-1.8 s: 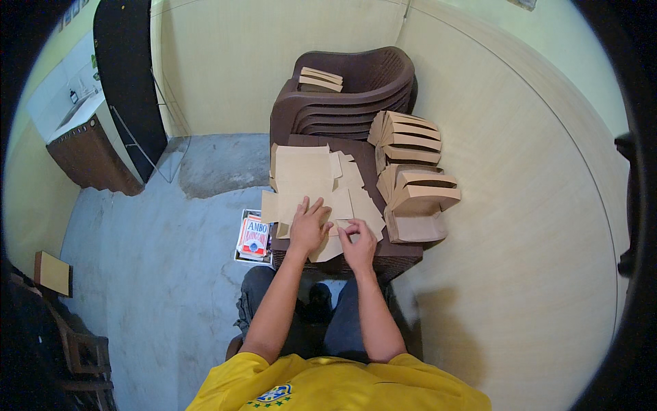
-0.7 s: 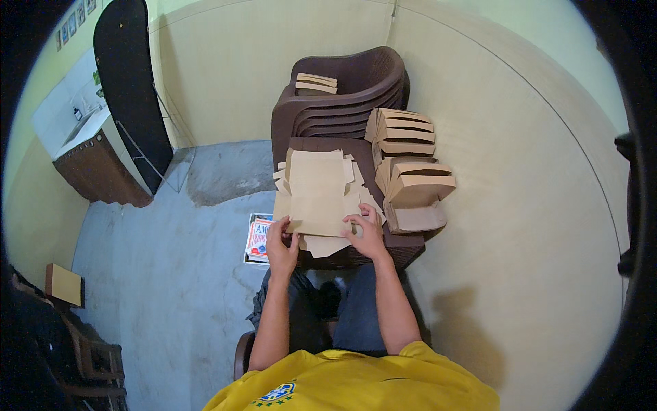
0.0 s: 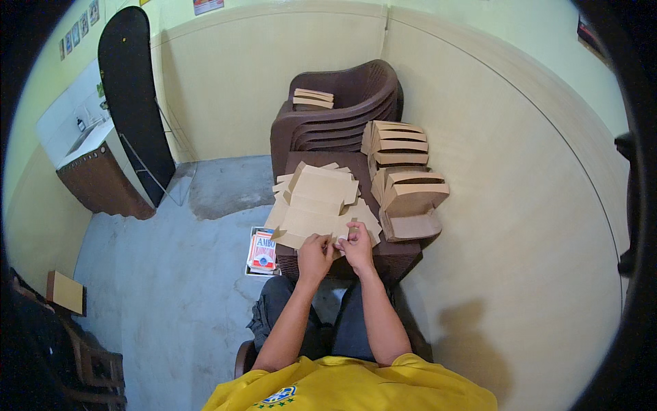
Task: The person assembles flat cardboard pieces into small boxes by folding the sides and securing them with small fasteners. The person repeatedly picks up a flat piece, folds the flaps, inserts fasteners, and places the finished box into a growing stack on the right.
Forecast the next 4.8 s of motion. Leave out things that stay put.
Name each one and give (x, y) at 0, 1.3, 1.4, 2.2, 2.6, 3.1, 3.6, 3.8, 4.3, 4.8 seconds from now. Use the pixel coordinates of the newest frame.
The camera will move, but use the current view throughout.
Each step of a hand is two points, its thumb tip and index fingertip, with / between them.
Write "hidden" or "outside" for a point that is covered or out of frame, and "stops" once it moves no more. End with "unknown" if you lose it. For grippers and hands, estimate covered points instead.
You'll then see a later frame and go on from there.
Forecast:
kraft cardboard clamshell box: (313, 208) (313, 208) (313, 209) (311, 206) (292, 221) (296, 233) (295, 220) stops
left hand: (332, 247)/(330, 239) (329, 244)/(329, 242) (329, 244)/(329, 241) (334, 245)/(332, 242) (327, 212)/(321, 214) (326, 237)/(323, 231) (328, 229)/(329, 226) stops
right hand: (340, 237)/(345, 227) (334, 245)/(337, 241) (334, 246)/(336, 242) (344, 233)/(349, 227) (340, 242)/(343, 238) stops

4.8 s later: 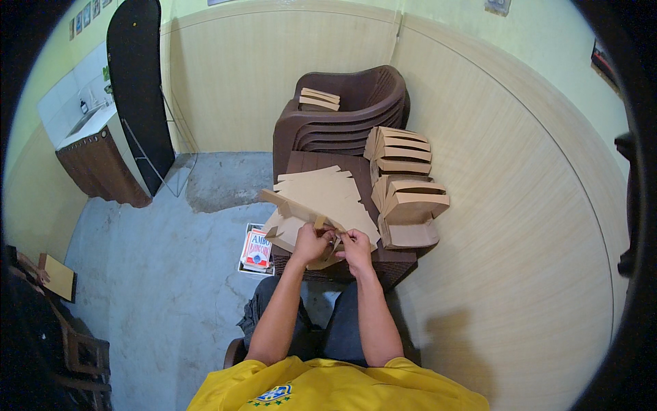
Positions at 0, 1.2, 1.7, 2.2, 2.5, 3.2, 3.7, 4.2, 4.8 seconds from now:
kraft cardboard clamshell box: (297, 220) (297, 223) (309, 213) (313, 218) (320, 213) (346, 223) (346, 222) (351, 223) (343, 238)
left hand: (331, 230)/(332, 228) (330, 232)/(331, 229) (331, 235)/(330, 232) (275, 226)/(265, 220) (293, 231)/(291, 227) (309, 237)/(305, 226) (312, 237)/(306, 230) (317, 238)/(311, 233) (309, 250)/(303, 231)
right hand: (339, 232)/(337, 238) (339, 235)/(338, 238) (336, 231)/(339, 237) (346, 216)/(359, 208) (308, 247)/(314, 239) (320, 235)/(318, 233) (318, 242)/(315, 241) (320, 238)/(320, 233) (325, 220)/(329, 217)

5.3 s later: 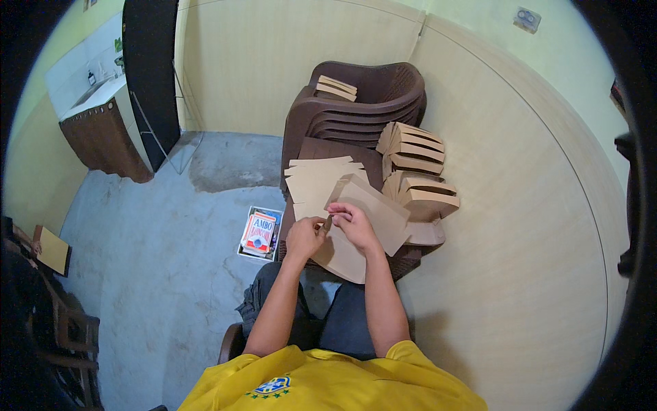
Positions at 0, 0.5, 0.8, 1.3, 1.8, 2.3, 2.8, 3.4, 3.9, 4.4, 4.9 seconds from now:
kraft cardboard clamshell box: (361, 226) (370, 218) (372, 220) (370, 224) (369, 226) (366, 226) (364, 228) (352, 219) (342, 227) (341, 219) (336, 219)
left hand: (324, 231)/(324, 221) (322, 227)/(318, 227) (325, 225)/(327, 228) (324, 229)/(323, 235) (324, 231)/(320, 237) (324, 235)/(321, 238) (326, 233)/(320, 229) (322, 216)/(317, 215) (306, 214)/(296, 203) (332, 234)/(332, 214) (336, 230)/(341, 211)
right hand: (335, 216)/(328, 207) (334, 216)/(334, 216) (334, 226)/(334, 222) (332, 233)/(331, 226) (332, 234)/(330, 228) (328, 237)/(326, 230) (327, 234)/(327, 232) (340, 233)/(342, 232) (363, 220)/(383, 201) (365, 219)/(374, 203) (361, 221)/(365, 202)

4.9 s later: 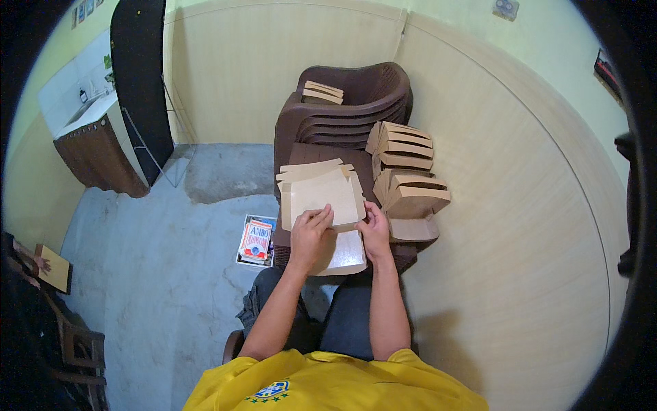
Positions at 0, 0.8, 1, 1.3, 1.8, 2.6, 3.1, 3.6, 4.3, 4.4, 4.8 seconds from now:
kraft cardboard clamshell box: (328, 221) (329, 237) (316, 238) (308, 236) (308, 247) (309, 252) (310, 252) (311, 254) (306, 249) (307, 249) (304, 219)
left hand: (329, 232)/(332, 213) (338, 211)/(324, 187) (342, 196)/(337, 186) (340, 210)/(340, 196) (340, 218)/(325, 204) (338, 220)/(330, 210) (341, 221)/(333, 208) (343, 223)/(331, 212) (337, 218)/(329, 213) (342, 221)/(335, 216) (352, 240)/(354, 232)
right hand: (353, 221)/(356, 202) (367, 219)/(367, 206) (355, 220)/(356, 209) (349, 215)/(350, 211) (349, 216)/(350, 216) (345, 222)/(346, 220) (348, 221)/(349, 217) (352, 221)/(351, 220) (340, 228)/(343, 216) (346, 227)/(346, 217) (375, 240)/(378, 215)

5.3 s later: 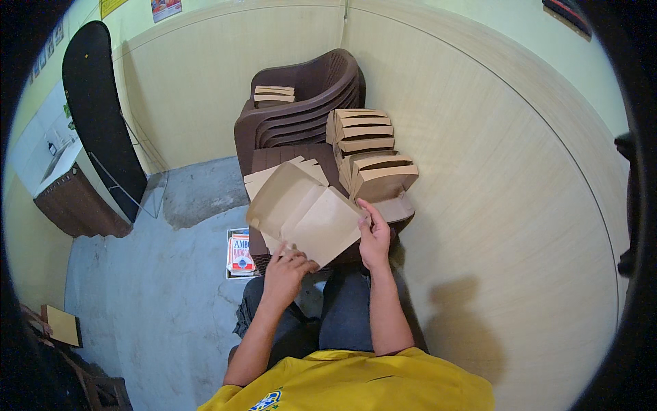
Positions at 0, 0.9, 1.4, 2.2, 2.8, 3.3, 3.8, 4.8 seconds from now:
kraft cardboard clamshell box: (305, 213) (298, 224) (289, 231) (288, 231) (284, 230) (280, 232) (275, 232) (263, 241)
left hand: (302, 272)/(314, 264) (340, 266)/(335, 258) (327, 260)/(326, 259) (329, 263)/(327, 256) (329, 260)/(326, 251) (327, 260)/(325, 252) (324, 254)/(323, 246) (313, 240)/(310, 238)
right hand: (358, 219)/(358, 201) (343, 241)/(339, 245) (335, 254)/(338, 244) (335, 255)/(337, 245) (332, 253)/(336, 242) (332, 254)/(333, 243) (330, 251)/(332, 247) (324, 256)/(319, 236)

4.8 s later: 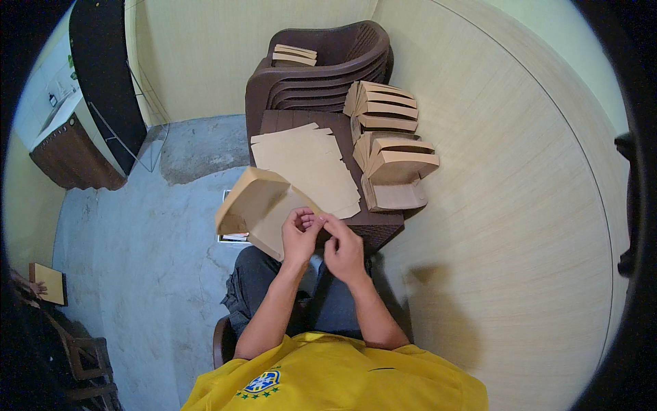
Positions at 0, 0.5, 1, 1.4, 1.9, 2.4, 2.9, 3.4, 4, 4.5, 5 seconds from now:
kraft cardboard clamshell box: (267, 212) (340, 189) (330, 190) (422, 173) (411, 164) (401, 168) (401, 172) stops
left hand: (319, 215)/(316, 213) (314, 253)/(322, 244) (272, 209)/(280, 210) (374, 156)/(381, 127) (372, 159)/(377, 140) (373, 154)/(377, 135) (376, 170)/(378, 135) (300, 226)/(286, 201) (297, 227)/(282, 201) (292, 229)/(269, 197) (292, 228)/(265, 196)
right hand: (329, 234)/(328, 212) (369, 203)/(400, 174) (357, 253)/(361, 214) (407, 223)/(403, 211) (402, 206)/(397, 198) (398, 202)/(395, 203) (382, 201)/(389, 188) (345, 211)/(346, 198) (322, 219)/(327, 198) (321, 195)/(336, 181) (331, 193)/(344, 183)

